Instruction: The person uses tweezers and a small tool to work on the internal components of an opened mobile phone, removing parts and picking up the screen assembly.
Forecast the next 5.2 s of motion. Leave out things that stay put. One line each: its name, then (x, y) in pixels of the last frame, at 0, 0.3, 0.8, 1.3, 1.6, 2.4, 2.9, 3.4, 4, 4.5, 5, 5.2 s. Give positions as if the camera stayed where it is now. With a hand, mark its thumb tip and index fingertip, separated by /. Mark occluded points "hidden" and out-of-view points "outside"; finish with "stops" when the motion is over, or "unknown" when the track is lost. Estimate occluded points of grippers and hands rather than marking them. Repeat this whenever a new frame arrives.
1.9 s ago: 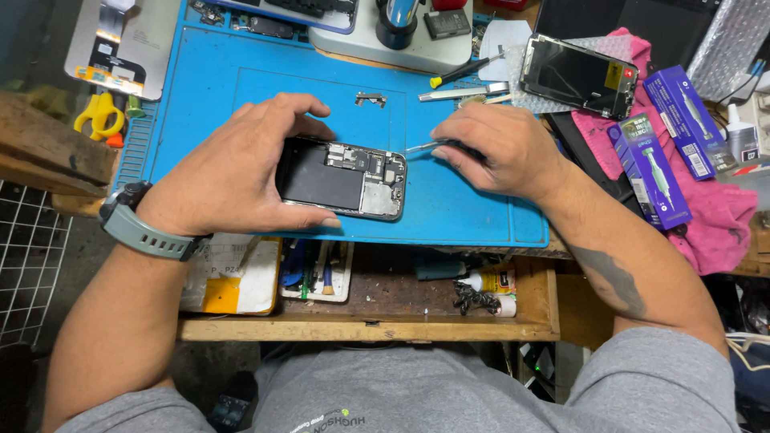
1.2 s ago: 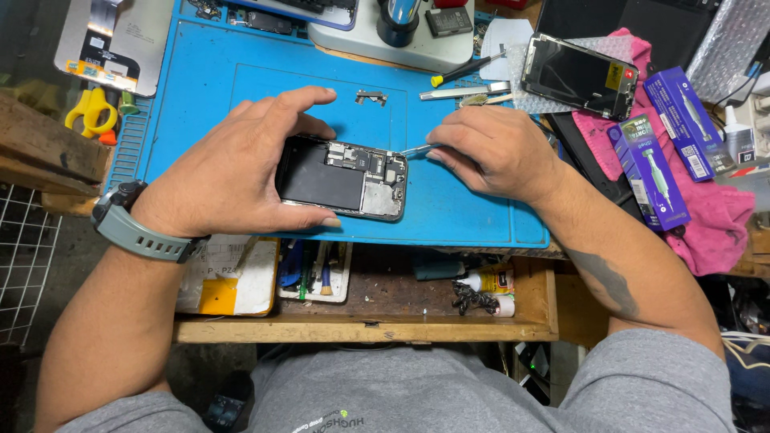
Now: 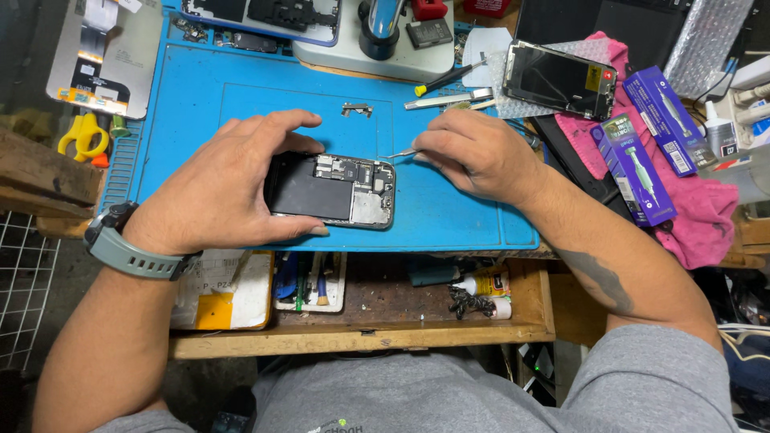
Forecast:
curved metal tweezers: (413, 152) (412, 154) (411, 156) (409, 155) (409, 154) (406, 157) (407, 156) (400, 181) (430, 192) (412, 156) (404, 159) (402, 160)
left hand: (316, 231)/(317, 118) (313, 229)/(314, 118) (314, 229)/(315, 120) (318, 232)/(312, 123) (316, 232)/(310, 123) (311, 231)/(309, 130) (312, 232)/(307, 132) (366, 233)/(353, 184) (389, 282)/(342, 280) (379, 247)/(325, 192) (349, 242)/(310, 171) (349, 242)/(313, 172)
right hand: (419, 159)/(418, 144) (419, 160)/(421, 146) (420, 161)/(417, 151) (427, 162)/(414, 152) (420, 163)/(415, 149) (412, 163)/(415, 152) (414, 162)/(416, 151) (408, 183)/(409, 171) (438, 180)/(436, 179) (415, 160)/(422, 151) (410, 165)/(413, 155) (407, 168)/(411, 158)

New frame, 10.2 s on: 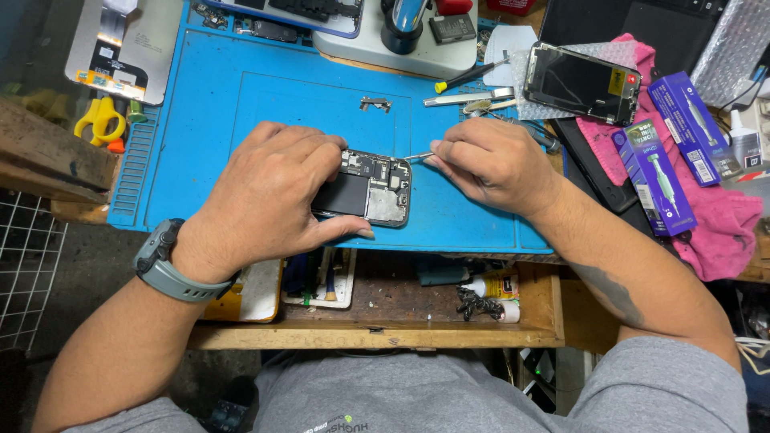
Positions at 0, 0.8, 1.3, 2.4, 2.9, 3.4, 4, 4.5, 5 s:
curved metal tweezers: (430, 155) (431, 155) (430, 155) (425, 154) (428, 150) (432, 148) (448, 135) (432, 154) (428, 155)
left hand: (369, 234)/(335, 159) (369, 237)/(334, 162) (367, 236)/(333, 163) (368, 235)/(334, 160) (373, 173)/(368, 151) (397, 156)/(394, 149) (389, 116)/(375, 114) (412, 354)/(409, 342) (400, 317)/(408, 303)
right hand: (430, 161)/(441, 153) (433, 160)/(449, 156) (429, 162)/(441, 153) (425, 164)/(437, 154) (427, 159)/(442, 151) (433, 155)/(447, 146) (445, 143)/(455, 134) (432, 160)/(443, 152) (428, 163)/(441, 151)

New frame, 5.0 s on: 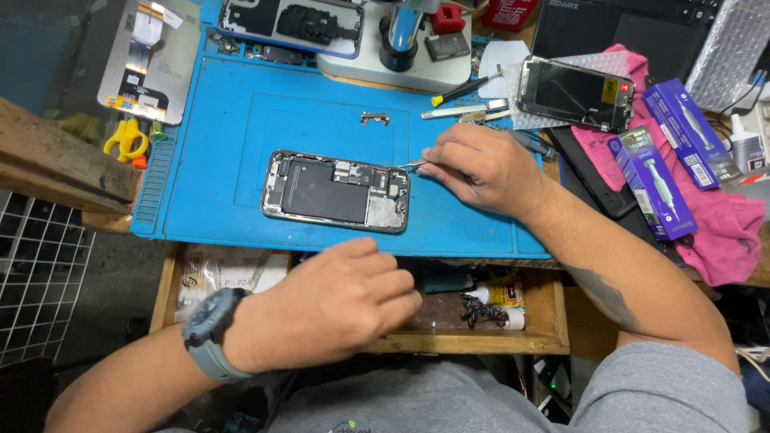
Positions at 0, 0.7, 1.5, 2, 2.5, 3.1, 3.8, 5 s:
curved metal tweezers: (421, 164) (422, 161) (424, 162) (419, 159) (430, 146) (413, 156) (446, 167) (461, 156)
left hand: (392, 321)/(399, 307) (372, 162)/(372, 157) (372, 163)/(376, 158) (383, 164)/(374, 163) (323, 95)/(304, 93) (355, 150)/(356, 133) (385, 165)/(360, 163) (317, 229)/(298, 147)
right hand: (422, 172)/(433, 160) (421, 167)/(433, 159) (421, 168)/(439, 164) (422, 166)/(433, 155) (425, 152)/(433, 139) (417, 162)/(423, 152) (439, 163)/(450, 140) (471, 111)/(471, 96)

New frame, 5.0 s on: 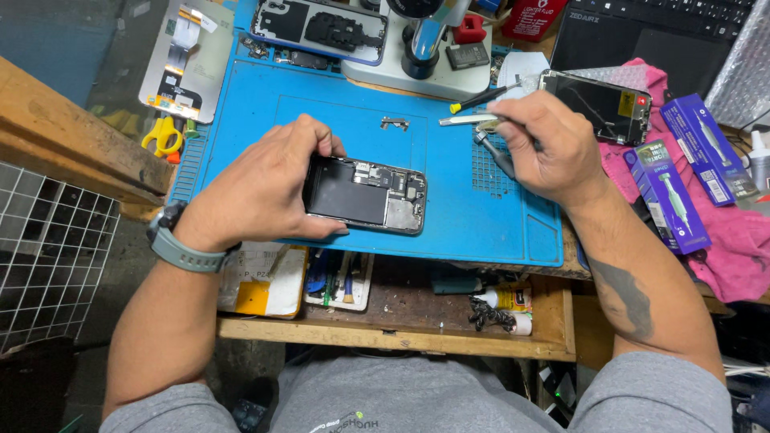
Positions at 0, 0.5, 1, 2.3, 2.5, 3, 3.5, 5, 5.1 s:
opened phone body with exposed battery: (357, 194) (380, 182) (381, 167) (407, 166) (405, 167) (425, 144) (420, 154) (413, 181) (404, 174)
left hand: (339, 231)/(327, 151) (368, 217)/(348, 153) (377, 205)/(343, 145) (372, 181)/(358, 150) (370, 178)/(353, 156) (376, 198)/(360, 98) (379, 199)/(361, 109) (407, 221)/(420, 133) (402, 214)/(409, 125)
right hand: (496, 123)/(497, 109) (458, 166)/(452, 144) (469, 220)/(489, 80) (439, 203)/(478, 144) (439, 203)/(472, 142) (458, 187)/(494, 111) (454, 197)/(482, 117) (438, 226)/(470, 149) (445, 223)/(484, 129)

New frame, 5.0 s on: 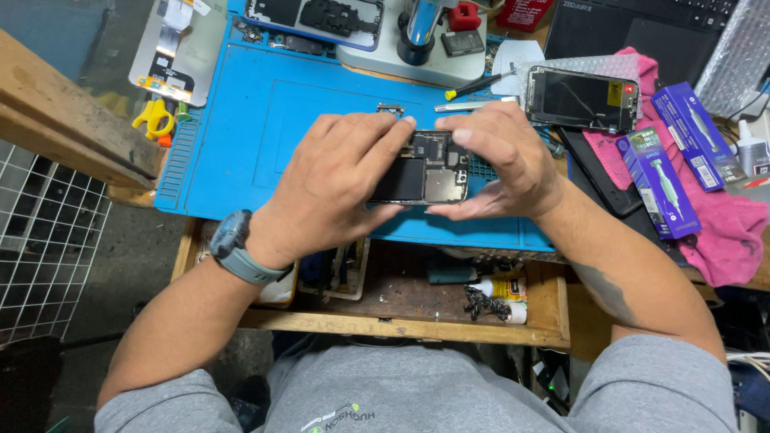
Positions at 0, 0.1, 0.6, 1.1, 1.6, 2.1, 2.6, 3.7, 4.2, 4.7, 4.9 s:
opened phone body with exposed battery: (403, 167) (394, 160) (299, 110) (373, 176) (398, 189) stops
phone screen assembly with yellow and red stickers: (582, 100) (582, 100) (582, 100) (582, 100) (582, 100) (582, 100) (586, 97) (452, 127) (437, 124) (413, 94) (411, 93)
left hand: (398, 209)/(410, 119) (392, 202)/(398, 111) (319, 153)/(285, 53) (381, 222)/(388, 133) (393, 202)/(394, 113) (371, 209)/(378, 113) (390, 218)/(387, 146) (395, 188)/(384, 67) (389, 176)/(380, 85) (373, 160)/(350, 64) (370, 158)/(348, 64)
right hand: (428, 214)/(460, 134) (436, 210)/(473, 114) (494, 141)/(546, 32) (485, 122)/(530, 32) (478, 119)/(516, 44) (543, 80)/(576, 14) (566, 140)/(582, 62) (431, 168)/(428, 80) (410, 163)/(426, 80) (502, 125)/(519, 6) (502, 123)/(490, 24)

